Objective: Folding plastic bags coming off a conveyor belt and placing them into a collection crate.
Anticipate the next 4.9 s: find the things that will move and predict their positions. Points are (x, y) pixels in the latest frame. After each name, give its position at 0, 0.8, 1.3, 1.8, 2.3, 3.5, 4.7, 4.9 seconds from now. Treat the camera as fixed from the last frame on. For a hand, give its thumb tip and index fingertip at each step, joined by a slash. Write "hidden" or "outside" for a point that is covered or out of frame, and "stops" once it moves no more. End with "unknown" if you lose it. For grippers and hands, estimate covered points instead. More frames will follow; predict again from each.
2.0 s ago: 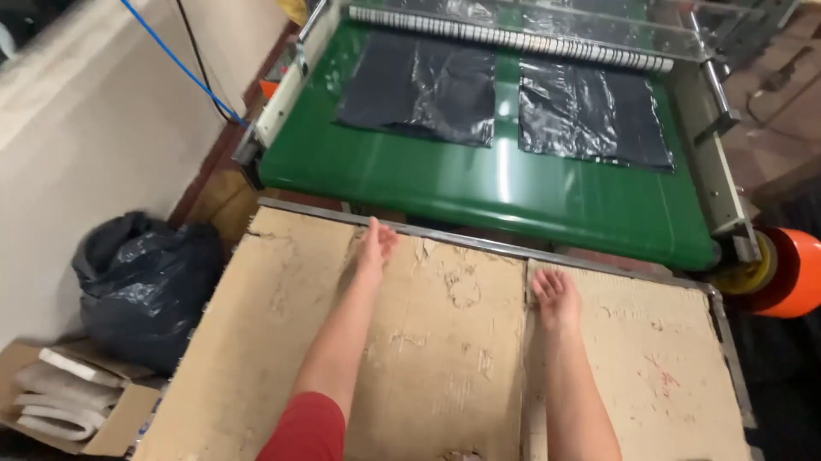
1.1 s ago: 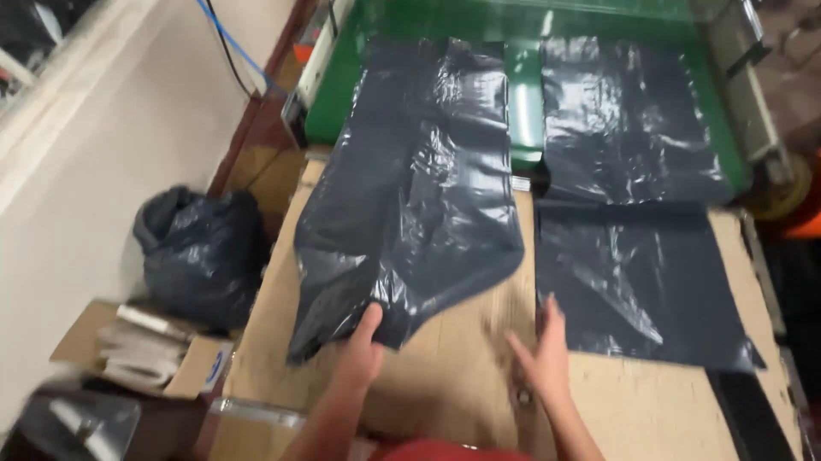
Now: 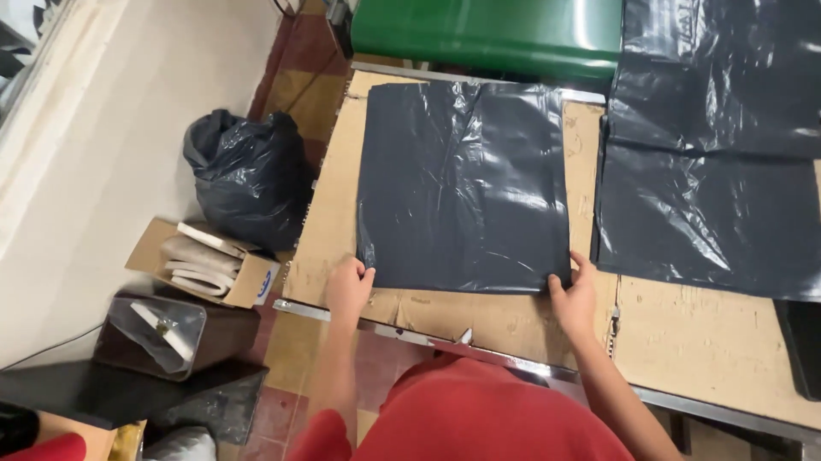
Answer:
black plastic bag: (462, 187) (471, 194) (469, 219) (468, 241) (465, 247) (427, 247) (423, 259) (423, 259)
black plastic bag: (712, 141) (712, 141) (712, 141) (712, 141) (712, 141) (726, 171) outside (809, 332)
left hand: (373, 272)/(362, 277) (504, 229)/(492, 199) (423, 211)/(411, 198) (450, 217)/(442, 191) (402, 305)/(396, 273) (504, 250)/(496, 221) (680, 434)/outside (681, 449)/(602, 395)
right hand: (552, 280)/(571, 255) (526, 128)/(551, 89) (553, 227)/(539, 220) (474, 258)/(480, 215) (487, 262)/(496, 227) (769, 254)/(809, 251) outside outside

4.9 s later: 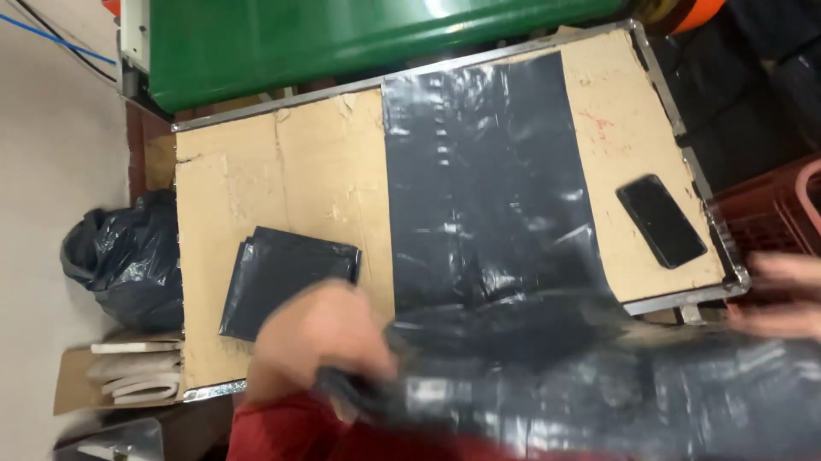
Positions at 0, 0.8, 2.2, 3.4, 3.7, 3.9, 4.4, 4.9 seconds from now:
black plastic bag: (285, 279) (285, 279) (285, 279) (285, 279) (285, 279) (285, 279) (287, 298) (308, 336)
black plastic bag: (500, 269) (479, 195) (488, 243) (533, 256) (545, 263) (549, 268) (382, 295) (252, 279)
left hand: (373, 447)/(372, 396) (394, 172)/(384, 184) (475, 211)/(468, 181) (492, 234)/(470, 234) (507, 229)/(499, 218) (497, 281)/(493, 272) (218, 304)/(201, 304) (223, 299)/(214, 298)
right hand: (773, 293)/(744, 259) (540, 111)/(560, 95) (473, 211)/(477, 183) (562, 297)/(548, 295) (557, 292)/(548, 294) (553, 287)/(562, 280) (375, 282)/(379, 261) (267, 280)/(278, 258)

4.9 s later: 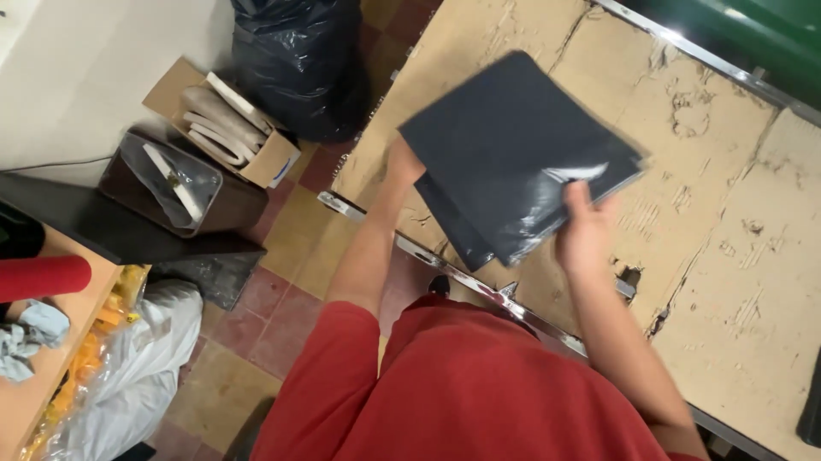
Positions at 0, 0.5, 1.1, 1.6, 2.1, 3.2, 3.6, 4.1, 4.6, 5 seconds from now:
black plastic bag: (520, 154) (491, 183) (492, 186) (655, 308) outside outside hidden hidden hidden hidden
left hand: (440, 141)/(432, 134) (421, 142)/(415, 152) (478, 151)/(447, 109) (686, 312)/(695, 304) outside (683, 357)/(690, 346) (576, 274)/(578, 267) (512, 157)/(507, 160) (511, 160)/(504, 161) (511, 158)/(501, 166)
right hand: (568, 173)/(588, 160) (522, 211)/(533, 203) (462, 258)/(466, 222) (665, 335)/(683, 310) outside outside (768, 345)/(815, 345) (676, 277)/(735, 280) (669, 277)/(725, 280) (671, 280)/(727, 281)

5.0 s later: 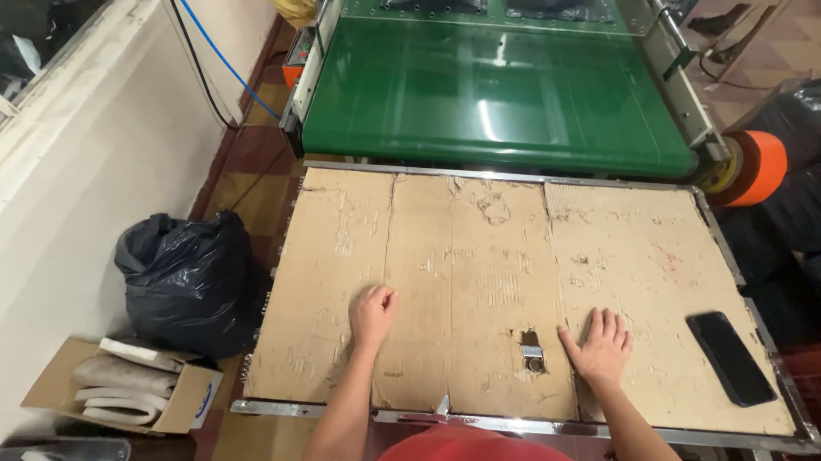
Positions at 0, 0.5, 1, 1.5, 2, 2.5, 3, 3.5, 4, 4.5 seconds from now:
black plastic bag: (434, 5) (434, 5) (434, 5) (434, 5) (434, 5) (434, 5) (434, 5) (449, 128) (420, 236) (414, 253)
black plastic bag: (558, 9) (558, 9) (558, 9) (558, 9) (558, 9) (558, 9) (558, 9) (608, 151) (607, 209) (607, 209)
left hand: (393, 295)/(389, 304) (394, 293)/(392, 303) (397, 295)/(392, 299) (397, 290)/(393, 295) (420, 224)/(419, 227) (419, 172)/(429, 184) (395, 155)/(416, 162) (406, 202)/(415, 211) (471, 359)/(467, 343) (415, 313)/(413, 314)
right hand: (560, 327)/(597, 308) (560, 328)/(598, 308) (560, 327)/(596, 309) (561, 325)/(595, 307) (581, 249)/(579, 249) (586, 196)/(583, 200) (597, 160)/(577, 172) (574, 265)/(548, 271) (489, 329)/(497, 320) (493, 338)/(508, 305)

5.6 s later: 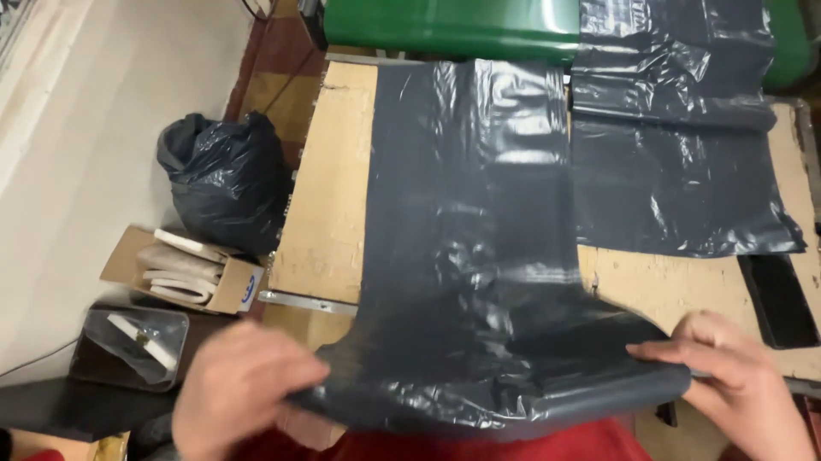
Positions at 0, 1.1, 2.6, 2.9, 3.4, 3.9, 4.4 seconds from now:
black plastic bag: (468, 256) (473, 163) (463, 215) (469, 216) (475, 237) (387, 226) (378, 226)
black plastic bag: (677, 128) (677, 128) (677, 128) (677, 128) (677, 128) (677, 128) (675, 106)
left hand: (298, 362)/(323, 372) (386, 134)/(380, 131) (454, 213)/(439, 176) (401, 267)/(400, 257) (409, 200)/(410, 212) (352, 199)/(335, 190) (614, 260)/(614, 209)
right hand: (656, 379)/(632, 347) (531, 106)/(567, 91) (468, 199)/(483, 162) (451, 259)/(460, 212) (495, 293)/(500, 288) (669, 235)/(694, 222) (737, 210)/(775, 202)

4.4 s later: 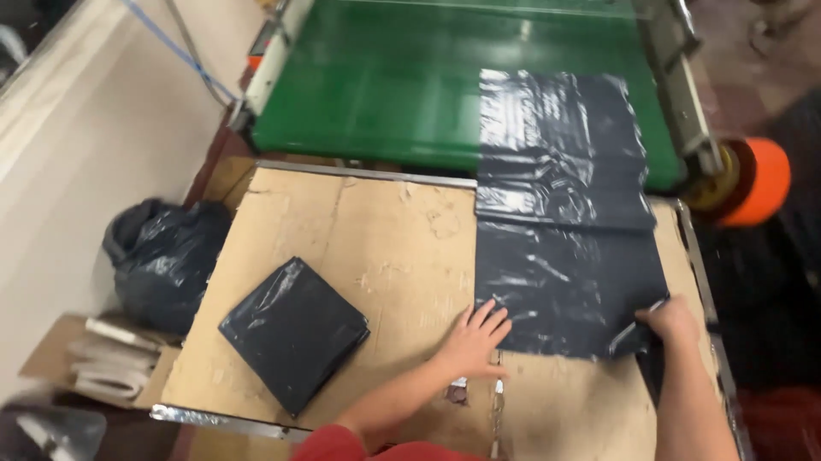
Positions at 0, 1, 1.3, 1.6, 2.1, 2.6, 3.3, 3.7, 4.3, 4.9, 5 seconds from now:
black plastic bag: (564, 218) (472, 388) (492, 365) (528, 303) (511, 305) (509, 304) (509, 352) (508, 352) (513, 356) (563, 382) (565, 383)
left hand: (509, 377)/(510, 321) outside outside (419, 231)/(440, 256) (432, 263)/(424, 269) (491, 285)/(486, 268) (415, 266)/(443, 278) (428, 310)/(414, 284) (462, 447)/(448, 434) (531, 338)/(512, 335) (532, 337)/(514, 323)

